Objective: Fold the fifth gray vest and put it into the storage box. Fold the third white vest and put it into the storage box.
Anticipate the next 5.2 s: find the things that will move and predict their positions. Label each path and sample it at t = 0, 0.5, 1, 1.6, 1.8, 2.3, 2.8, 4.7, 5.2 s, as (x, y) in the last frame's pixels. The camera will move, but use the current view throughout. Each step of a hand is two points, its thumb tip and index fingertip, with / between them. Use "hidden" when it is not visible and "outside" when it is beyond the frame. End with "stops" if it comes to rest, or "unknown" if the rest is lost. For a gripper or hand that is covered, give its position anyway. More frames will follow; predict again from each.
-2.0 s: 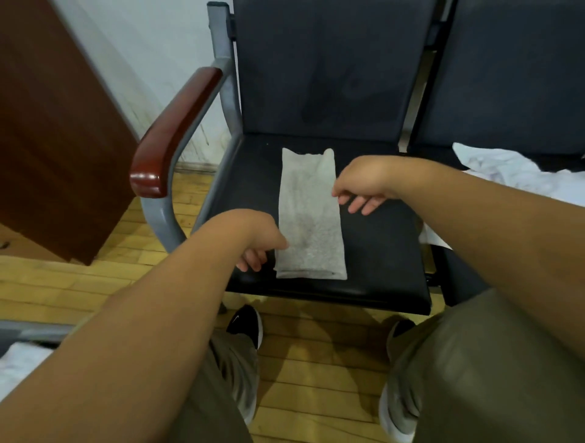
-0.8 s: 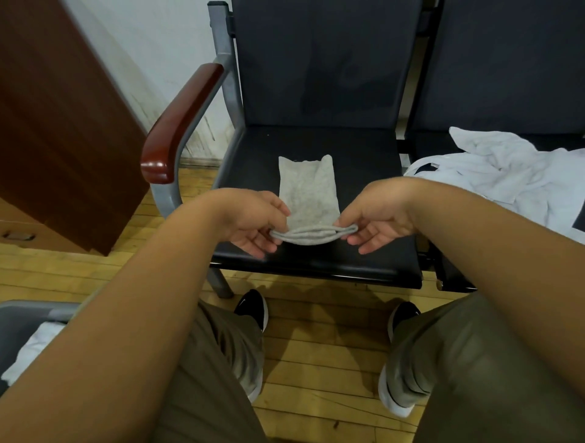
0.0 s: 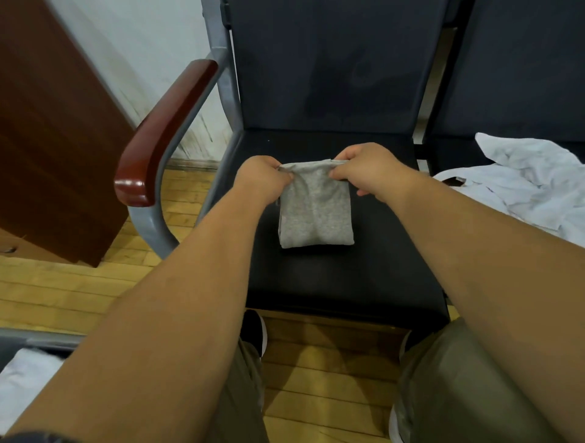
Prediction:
gray vest: (315, 205) (315, 210) (318, 208) (334, 197) (327, 212) (280, 215) (48, 303) outside hidden
left hand: (291, 173)/(287, 177) (300, 187)/(278, 180) (299, 197)/(290, 188) (314, 187)/(304, 170) (305, 199)/(294, 184) (253, 200)/(241, 185) (30, 288)/(18, 270) (55, 391)/(67, 384) (105, 306)/(121, 310)
right hand: (330, 174)/(328, 168) (328, 181)/(332, 180) (330, 178)/(335, 161) (360, 174)/(360, 163) (357, 183)/(355, 172) (325, 180)/(313, 170) (117, 236)/(118, 239) (80, 351)/(90, 343) (158, 287)/(161, 293)

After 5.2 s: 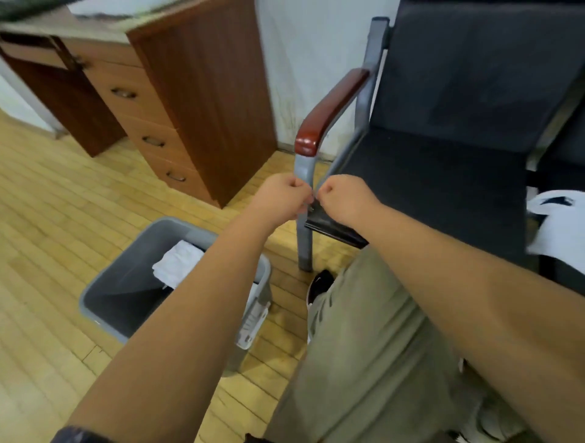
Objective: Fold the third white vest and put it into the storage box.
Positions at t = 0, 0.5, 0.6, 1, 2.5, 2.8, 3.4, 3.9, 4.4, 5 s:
white vest: (562, 206) (562, 206) (562, 206) (562, 206) outside outside outside (476, 180) (479, 190) (483, 185)
left hand: (306, 190)/(309, 198) (527, 161)/(527, 169) (568, 177)/(568, 184) (584, 225)/outside outside outside (568, 106)/(578, 119) (418, 73)/(419, 81) (441, 151)/(439, 120) (457, 159)/(455, 158)
right hand: (327, 194)/(322, 201) (550, 182)/(528, 186) (580, 200)/(562, 204) outside outside outside (574, 173)/(562, 176) (497, 187)/(508, 198) (479, 164)/(485, 175) (532, 150)/(524, 148)

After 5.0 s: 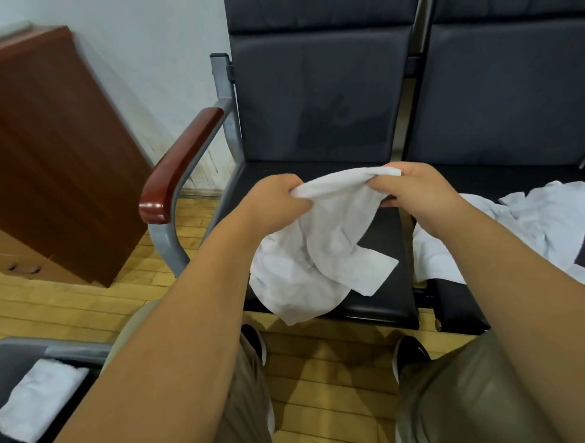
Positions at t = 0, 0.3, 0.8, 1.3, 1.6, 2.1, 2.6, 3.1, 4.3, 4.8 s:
white vest: (320, 247) (332, 248) (337, 244) (340, 242) (324, 239) (291, 249) (302, 254) (315, 167) (313, 239) (316, 235)
left hand: (308, 201)/(306, 201) (356, 188)/(347, 171) (343, 175)/(339, 177) (340, 163)/(332, 158) (295, 144)/(299, 133) (200, 153)/(192, 141) (192, 158)/(182, 149) unknown
right hand: (370, 179)/(364, 178) (364, 165)/(359, 161) (368, 164)/(371, 146) (355, 182)/(359, 159) (354, 228)/(359, 231) (393, 265)/(394, 271) (406, 178)/(396, 183) unknown

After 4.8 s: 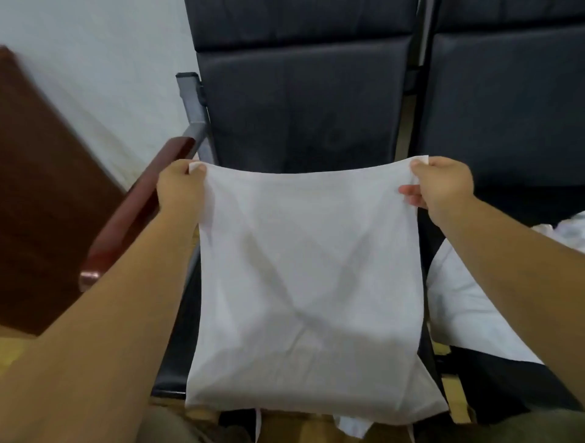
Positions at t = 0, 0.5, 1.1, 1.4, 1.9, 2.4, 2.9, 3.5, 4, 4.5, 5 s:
white vest: (311, 292) (309, 290) (311, 301) (310, 298) (308, 318) (308, 318) (308, 318) (307, 315) (308, 315) (309, 338) (310, 348)
left hand: (198, 164)/(201, 166) (224, 185)/(225, 188) (233, 200)/(224, 197) (226, 213)/(215, 204) (219, 324)/(201, 320) (213, 407)/(224, 360) outside (254, 429)/(251, 395) (264, 430)/(260, 408) outside outside
right hand: (415, 162)/(422, 159) (383, 182)/(383, 187) (385, 191)/(391, 188) (387, 207)/(396, 199) (395, 314)/(405, 302) (414, 388)/(428, 424) outside outside/(366, 429) (359, 440)/(357, 411) outside outside

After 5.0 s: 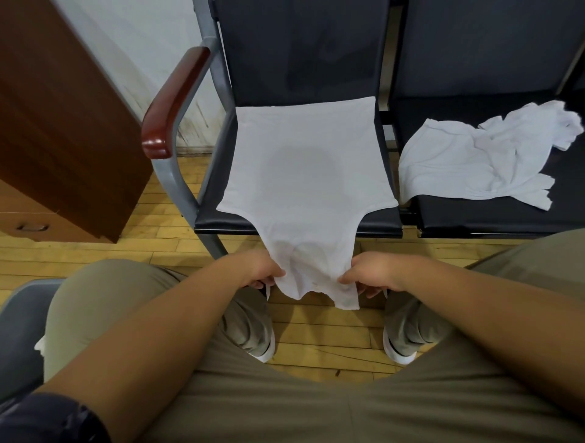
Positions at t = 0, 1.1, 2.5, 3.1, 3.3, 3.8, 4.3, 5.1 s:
white vest: (308, 187) (311, 178) (307, 132) (311, 132) (306, 137) (306, 137) (306, 137) (306, 144)
left hand: (282, 273)/(283, 266) (278, 264)/(276, 266) (264, 99)/(266, 102) (273, 87)/(274, 88) (267, 96)/(270, 99) (251, 166)/(241, 161) (242, 159)/(244, 149) (234, 183)/(228, 183)
right hand: (341, 281)/(340, 280) (342, 269)/(351, 273) (341, 89)/(341, 90) (333, 77)/(329, 87) (332, 93)/(327, 105) (361, 143)/(365, 145) (371, 144)/(374, 145) (380, 178)/(385, 176)

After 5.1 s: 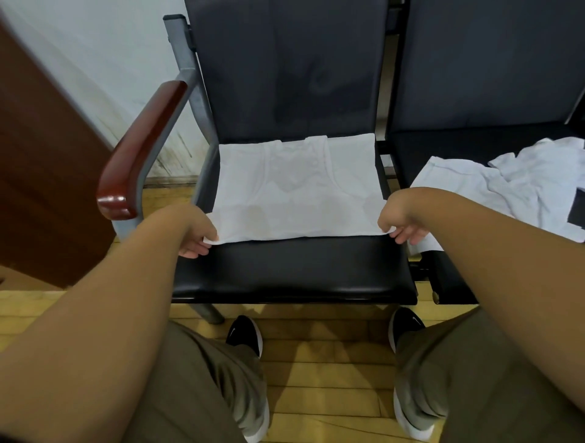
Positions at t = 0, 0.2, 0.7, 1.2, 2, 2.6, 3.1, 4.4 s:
white vest: (299, 194) (301, 206) (302, 217) (286, 217) (287, 230) (319, 220) (327, 213) (320, 211)
left hand: (214, 241)/(208, 238) (208, 258)/(202, 253) (207, 268)/(198, 267) (217, 263)/(203, 263) (217, 264)/(215, 266) (255, 249)/(254, 236) (312, 252)/(301, 252) (411, 262)/(406, 257)
right hand: (386, 232)/(390, 226) (401, 248)/(404, 245) (347, 222)/(359, 220) (251, 197)/(258, 207) (215, 176)/(223, 169) (264, 139)/(266, 148) (301, 153)/(296, 154) (376, 160)/(369, 153)

